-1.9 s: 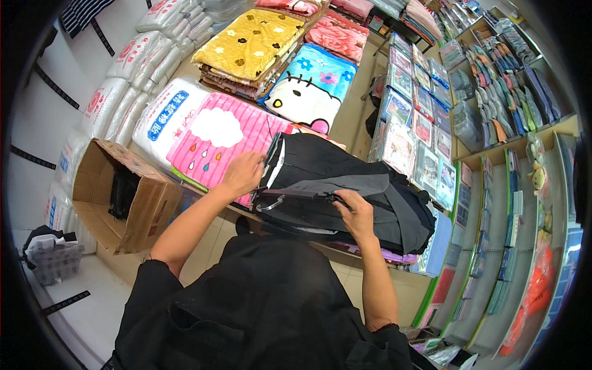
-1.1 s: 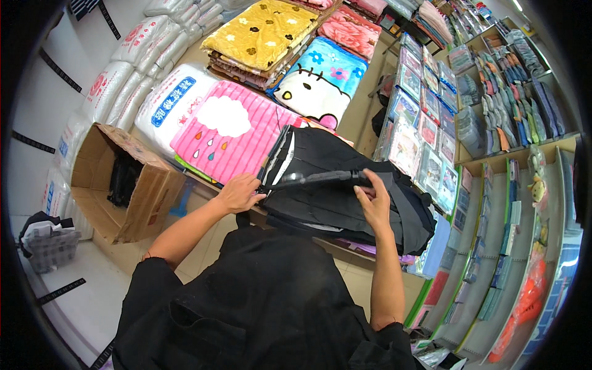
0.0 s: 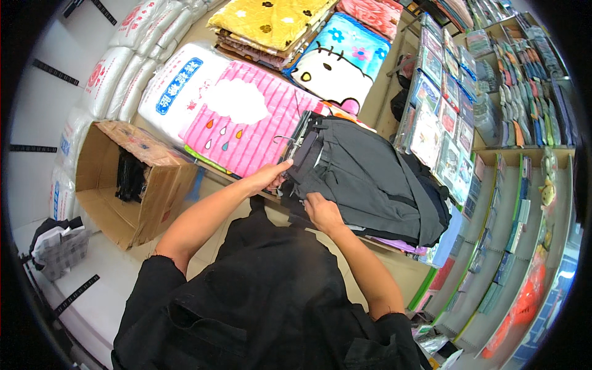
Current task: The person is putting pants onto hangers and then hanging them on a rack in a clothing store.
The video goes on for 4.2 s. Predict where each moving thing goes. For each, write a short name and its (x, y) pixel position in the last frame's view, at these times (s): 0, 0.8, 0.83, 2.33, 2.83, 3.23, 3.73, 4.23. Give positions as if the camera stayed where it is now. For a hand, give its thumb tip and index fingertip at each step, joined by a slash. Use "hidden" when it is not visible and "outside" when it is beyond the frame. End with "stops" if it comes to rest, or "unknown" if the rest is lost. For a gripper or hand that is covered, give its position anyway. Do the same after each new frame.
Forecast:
dark gray pants: (370, 176) (373, 184) (373, 184) (382, 184) (409, 200) (413, 214) (417, 220) (423, 240)
black clip hanger: (304, 154) (311, 155) (311, 155) (323, 162) (374, 179) (382, 230) (393, 255) (394, 279)
left hand: (291, 159)/(280, 182) (303, 166)/(286, 183) (305, 166)/(286, 183) (330, 188)/(304, 202) (321, 184)/(323, 172) (357, 199)/(375, 188) (377, 244)/(384, 237) (386, 263)/(397, 259)
right hand: (305, 206)/(309, 201) (321, 206)/(325, 200) (321, 206)/(325, 200) (318, 206)/(331, 192) (378, 222)/(380, 220) (394, 262)/(395, 252) (402, 271)/(402, 262) (394, 300)/(401, 292)

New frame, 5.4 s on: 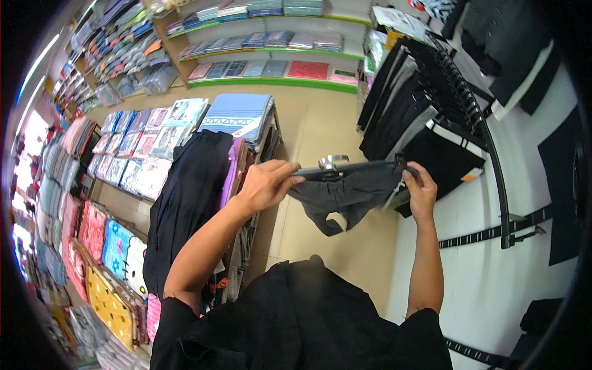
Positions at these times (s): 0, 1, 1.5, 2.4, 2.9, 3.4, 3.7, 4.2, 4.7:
dark gray pants: (340, 196) (380, 206) (359, 199) (428, 173) (420, 172) (420, 172) (420, 172) hidden hidden
black clip hanger: (342, 168) (388, 192) (413, 175) (465, 144) (459, 138) hidden hidden hidden hidden
left hand: (300, 181)/(296, 168) (355, 202)/(354, 190) (295, 202)/(293, 199) (245, 259)/(242, 263) (245, 266)/(242, 272) (231, 293)/(232, 297) (238, 328)/(242, 329) (235, 331)/(240, 331) (231, 338)/(237, 337)
right hand: (403, 173)/(405, 166) (378, 199)/(375, 189) (419, 174)/(412, 176) (470, 142)/(466, 148) (468, 141)/(463, 142) (375, 207)/(374, 212) (322, 254)/(323, 251) (277, 241)/(279, 243) (242, 240)/(245, 242)

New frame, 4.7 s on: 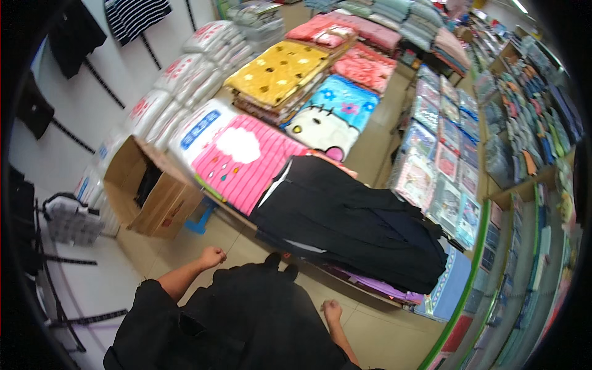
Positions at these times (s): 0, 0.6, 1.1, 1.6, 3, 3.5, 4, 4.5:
black clip hanger: hidden hidden (137, 195) (157, 206) (140, 196) (119, 170) (181, 157) (207, 157)
left hand: (223, 255)/(223, 260) (191, 274)/(192, 278) (132, 204)/(135, 204) (153, 216)/(155, 215) (148, 187)/(146, 181) (116, 165)/(112, 163) (160, 142)/(164, 148) (192, 140)/(193, 146)
right hand: (326, 301)/(323, 303) (284, 244)/(286, 244) (249, 224)/(254, 226) (236, 231)/(240, 235) (234, 217)/(236, 220) (240, 211)/(244, 212) (208, 177)/(216, 169) (234, 176)/(239, 173)

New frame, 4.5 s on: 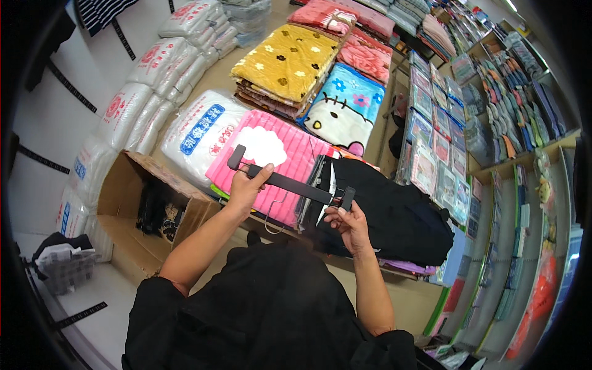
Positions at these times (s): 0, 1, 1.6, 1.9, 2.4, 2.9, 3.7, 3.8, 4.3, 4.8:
black pants with white waistband lining: (388, 217) (388, 217) (388, 217) (388, 217) (366, 218) (377, 216) (417, 219) (418, 220) (411, 221) (417, 222)
black clip hanger: (291, 186) (336, 212) (296, 223) (271, 232) (259, 232) (316, 217) (374, 216) (373, 216) (372, 217) (366, 212)
left hand: (272, 167)/(267, 172) (291, 186)/(298, 192) (284, 229)/(274, 222) (272, 244)/(262, 233) (262, 245)/(253, 233) (319, 225)/(314, 211) (390, 223)/(388, 219) (390, 222)/(389, 218) (380, 215)/(378, 206) (323, 217)/(326, 196)
right hand: (340, 208)/(336, 202) (367, 227)/(362, 221) (349, 199)/(346, 197) (343, 174)/(340, 165) (346, 166)/(343, 159) (378, 186)/(377, 181) (404, 218)/(405, 212) (404, 219)/(405, 213) (389, 224)/(393, 213) (404, 223)/(408, 214)

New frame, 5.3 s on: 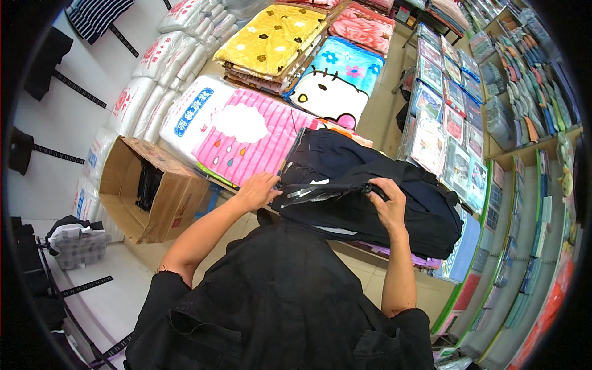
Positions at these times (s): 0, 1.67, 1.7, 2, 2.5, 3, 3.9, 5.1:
black pants with white waistband lining: (402, 203) (359, 185) (360, 184) (365, 188) (373, 193) (377, 195) (389, 200) (408, 221)
black clip hanger: (322, 188) (290, 158) (291, 157) (294, 158) (298, 160) (300, 160) (321, 170) (376, 247)
left hand: (280, 194)/(278, 180) (283, 163)/(269, 182) (284, 163)/(270, 181) (291, 163)/(277, 181) (297, 171)/(285, 186) (303, 175)/(292, 191) (324, 196)/(311, 206) (351, 220)/(365, 220)
right hand: (370, 194)/(374, 179) (306, 195)/(311, 190) (307, 194)/(312, 189) (311, 195)/(312, 190) (317, 197)/(316, 191) (314, 201)/(313, 196) (334, 203)/(341, 192) (392, 286)/(397, 275)

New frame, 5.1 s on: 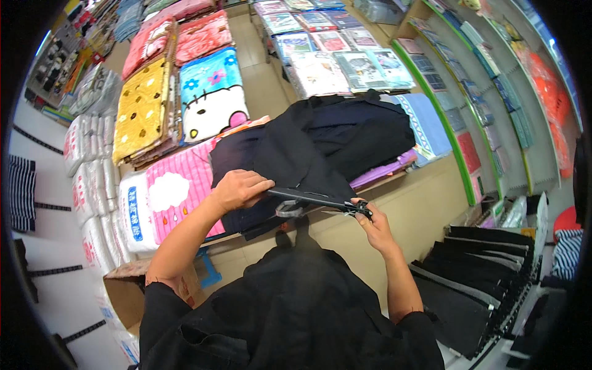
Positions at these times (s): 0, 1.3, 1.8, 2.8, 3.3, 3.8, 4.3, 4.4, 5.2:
black pants with white waistband lining: (305, 153) (441, 298) (455, 328) (443, 320) (449, 329) (460, 332) (433, 290) stops
black clip hanger: (305, 196) (453, 304) (459, 316) (450, 319) (457, 338) (478, 342) (479, 331) (479, 331) hidden
left hand: (264, 194)/(271, 184) (459, 300)/(469, 300) (458, 310)/(463, 306) (454, 308)/(463, 302) (394, 262)/(389, 258) (370, 265)/(366, 261) (362, 271)/(358, 267) (361, 272)/(356, 268) (273, 256)/(270, 254)
right hand: (356, 214)/(354, 201) (449, 327)/(452, 322) (445, 335)/(447, 328) (454, 321)/(453, 317) (465, 339)/(461, 337) (481, 344)/(476, 342) (479, 339)/(475, 337) (478, 340)/(475, 336) (364, 283)/(362, 282)

